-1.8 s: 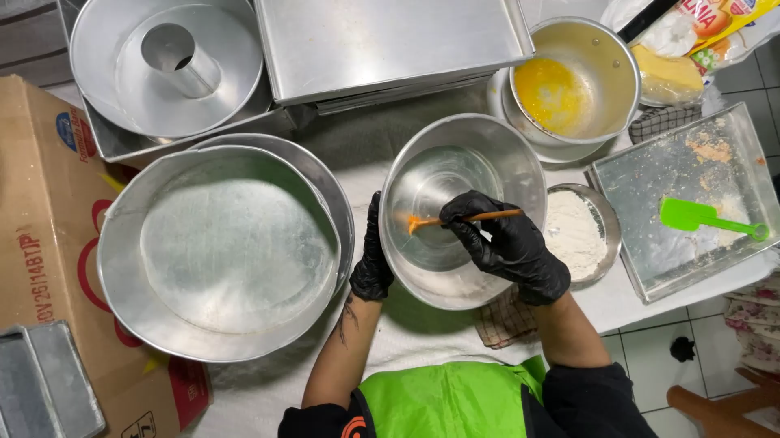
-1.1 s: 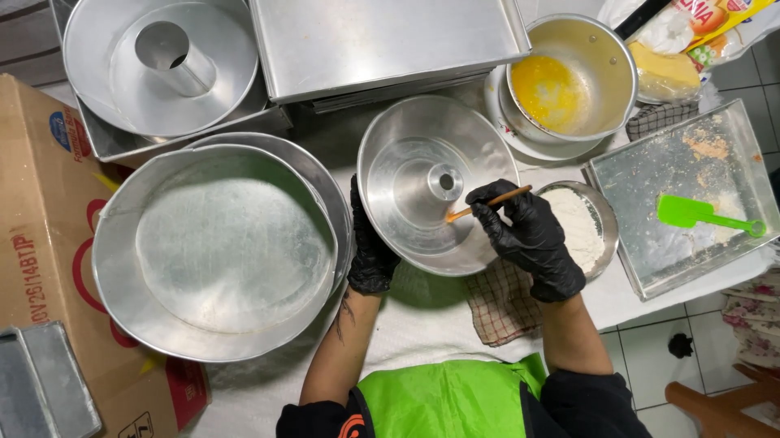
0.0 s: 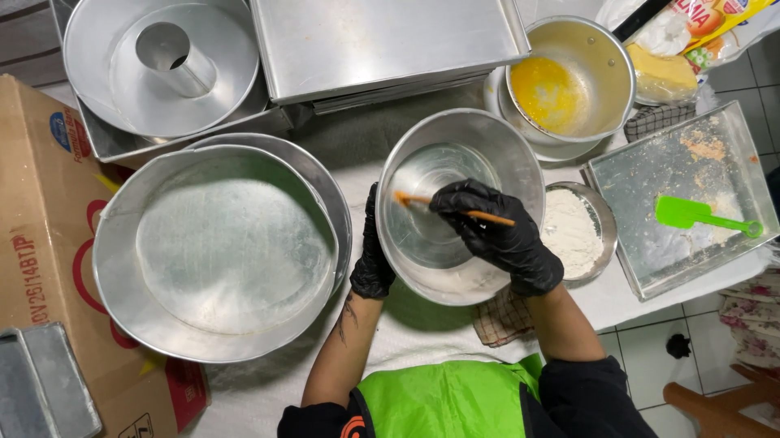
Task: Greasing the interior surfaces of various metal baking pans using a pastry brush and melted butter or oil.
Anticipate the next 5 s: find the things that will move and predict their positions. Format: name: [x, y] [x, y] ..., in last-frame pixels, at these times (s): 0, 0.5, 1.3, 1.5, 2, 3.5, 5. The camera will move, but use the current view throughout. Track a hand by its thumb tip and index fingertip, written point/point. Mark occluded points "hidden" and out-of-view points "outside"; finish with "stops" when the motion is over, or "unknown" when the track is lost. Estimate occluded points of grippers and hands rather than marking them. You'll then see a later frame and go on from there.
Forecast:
orange pastry brush with wooden handle: [455, 209] [473, 185] [482, 177] [457, 205] [475, 221] [569, 72] [619, 105]
sloped aluminium ring pan with narrow cone: [459, 207] [460, 212] [457, 212] [460, 211] [448, 198] [415, 148] [415, 148]
deep aluminium ring pan with wide tube: [162, 62] [162, 62] [162, 62] [162, 62] [162, 62] [162, 62] [117, 16]
left hand: [370, 191]/[400, 188] [363, 188]/[395, 184] [365, 184]/[401, 185] [364, 189]/[391, 188] [378, 177]/[397, 164] [283, 255]/[232, 182] [35, 64]/[48, 83]
right hand: [438, 211]/[433, 202] [458, 189]/[453, 177] [464, 178]/[468, 163] [443, 210]/[442, 199] [447, 230]/[446, 220] [569, 65]/[566, 63] [625, 99]/[622, 96]

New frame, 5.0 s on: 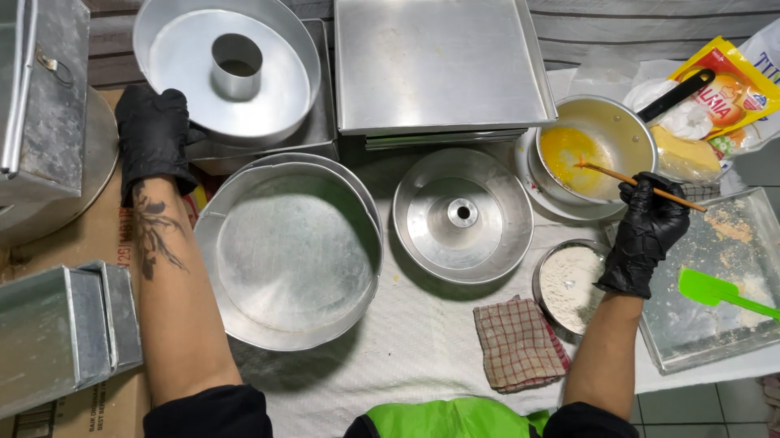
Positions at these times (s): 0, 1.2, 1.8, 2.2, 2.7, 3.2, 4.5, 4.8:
orange pastry brush with wooden handle: [640, 185] [513, 225] [497, 247] [471, 252] [509, 222] [498, 239] [537, 216] [495, 273]
deep aluminium ring pan with wide tube: [229, 67] [506, 231] [502, 235] [491, 231] [504, 246] [499, 236] [511, 256] [511, 262]
left hand: [166, 95]/[169, 110] [443, 232]/[419, 197] [440, 221]/[427, 193] [429, 216]/[417, 190] [441, 220]/[434, 194] [441, 216]/[428, 189] [422, 226]/[448, 220] [439, 264]/[419, 232]
right hand: [645, 181]/[643, 177] [509, 222]/[511, 216] [479, 241]/[479, 237] [462, 245]/[465, 235] [491, 228]/[496, 221] [494, 240]/[493, 233] [526, 228]/[524, 217] [492, 271]/[482, 269]

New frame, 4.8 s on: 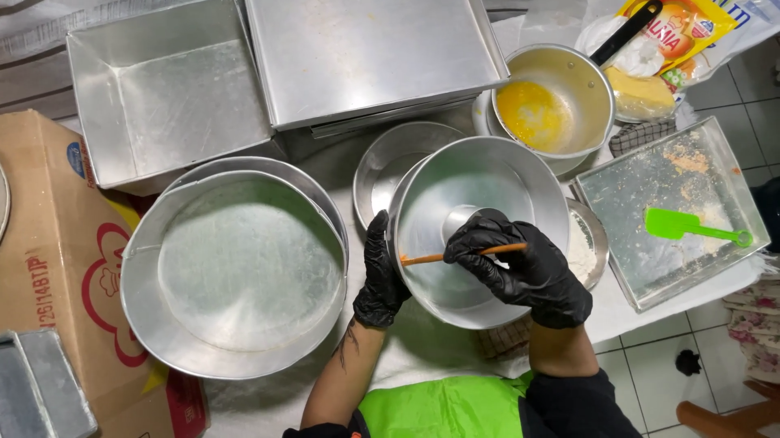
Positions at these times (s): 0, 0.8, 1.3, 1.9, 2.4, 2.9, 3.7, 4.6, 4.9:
orange pastry brush with wooden handle: [463, 253] [458, 268] [473, 232] [466, 257] [462, 269] [464, 233] [446, 256] [458, 257] [454, 263]
deep aluminium ring pan with wide tube: [480, 232] [474, 230] [464, 227] [473, 231] [469, 232] [473, 234] [474, 232] [466, 224] [465, 230]
left hand: [408, 247]/[382, 217] [365, 214]/[388, 207] [375, 211]/[404, 201] [357, 223]/[381, 216] [369, 214]/[397, 206] [374, 215]/[397, 210] [357, 217]/[376, 216] [358, 220]/[378, 215] [381, 215]/[400, 207]
right hand: [460, 253]/[449, 251] [451, 253]/[447, 247] [464, 237]/[460, 227] [454, 252]/[445, 246] [450, 258]/[446, 256] [452, 232]/[454, 230] [447, 262]/[437, 251] [463, 261]/[451, 243] [454, 258]/[440, 242]

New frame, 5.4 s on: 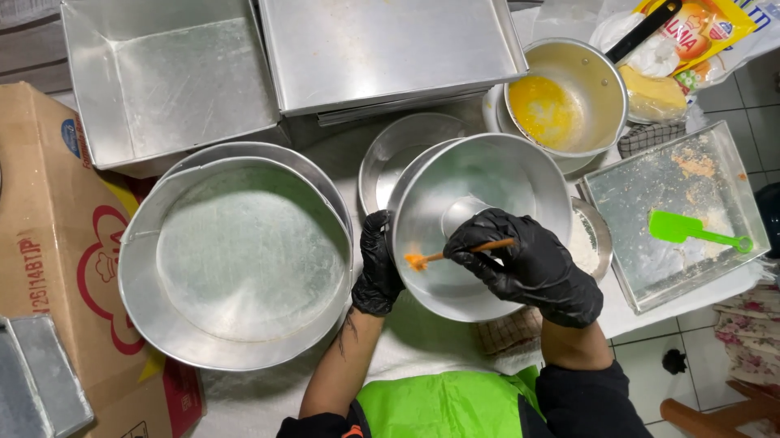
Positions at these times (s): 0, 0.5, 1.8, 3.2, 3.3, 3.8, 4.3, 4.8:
orange pastry brush with wooden handle: [461, 252] [467, 252] [550, 184] [539, 234] [554, 197] [544, 208] [534, 223] [534, 227]
deep aluminium ring pan with wide tube: [480, 227] [469, 199] hidden hidden hidden hidden hidden hidden
left hand: [389, 209]/[411, 207] [383, 213]/[412, 191] unknown
right hand: [455, 249]/[448, 238] [457, 250]/[448, 234] [541, 183]/[546, 173] [531, 238]/[527, 230] [544, 195]/[543, 191] [539, 201]/[541, 202] [539, 205]/[531, 213] [537, 215]/[526, 210]

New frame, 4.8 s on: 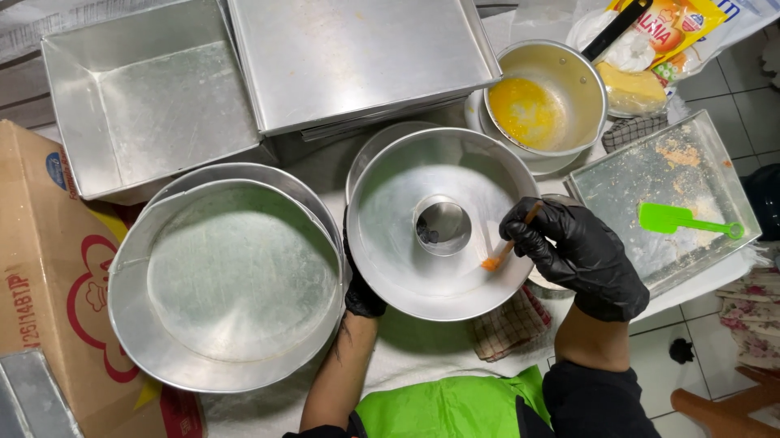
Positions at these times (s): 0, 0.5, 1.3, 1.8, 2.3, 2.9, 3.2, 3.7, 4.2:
orange pastry brush with wooden handle: [513, 236] [520, 225] [521, 178] [522, 174] [512, 199] [459, 257] [469, 260] [450, 279] [502, 213]
right hand: [515, 224]/[505, 219] [520, 214]/[517, 216] [517, 171]/[512, 170] [519, 172]/[516, 173] [509, 197]/[504, 193] [461, 262]/[454, 255] [464, 267]/[458, 265] [458, 273]/[448, 283] [508, 222]/[497, 229]

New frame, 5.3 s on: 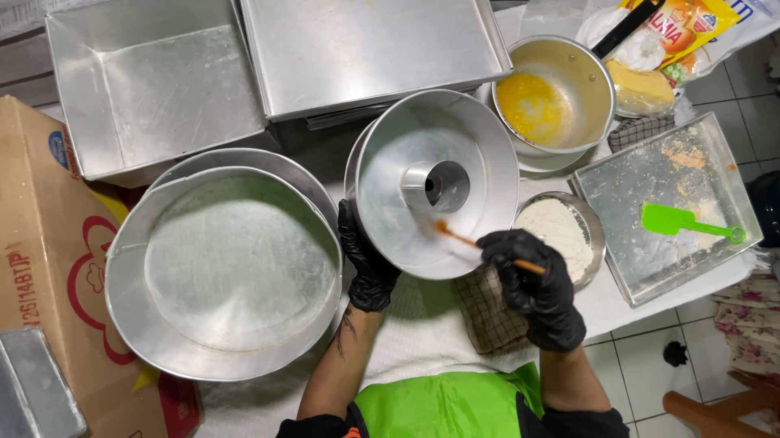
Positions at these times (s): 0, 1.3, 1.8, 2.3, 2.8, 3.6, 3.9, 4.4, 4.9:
orange pastry brush with wooden handle: [490, 248] [576, 201] [561, 102] [554, 108] [594, 151] [446, 231] [446, 244] [462, 223] [449, 270]
deep aluminium ring pan with wide tube: [436, 185] [449, 204] [447, 204] [448, 203] [452, 206] [467, 223] [472, 231] [473, 233] [459, 223]
left hand: [326, 208]/[351, 197] [349, 204]/[379, 182] [391, 227]/[355, 197] [348, 201]/[368, 188] [391, 235]/[362, 205] [353, 217]/[378, 205] [367, 211]/[390, 200] [361, 215]/[380, 206] [361, 211]/[381, 198]
right hand: [491, 248]/[490, 257] [620, 223]/[582, 219] [569, 91]/[572, 91] [567, 97]/[570, 98] [632, 157]/[624, 153] [457, 241]/[451, 229] [446, 257]/[439, 244] [462, 240]/[460, 228] [458, 272]/[448, 262]

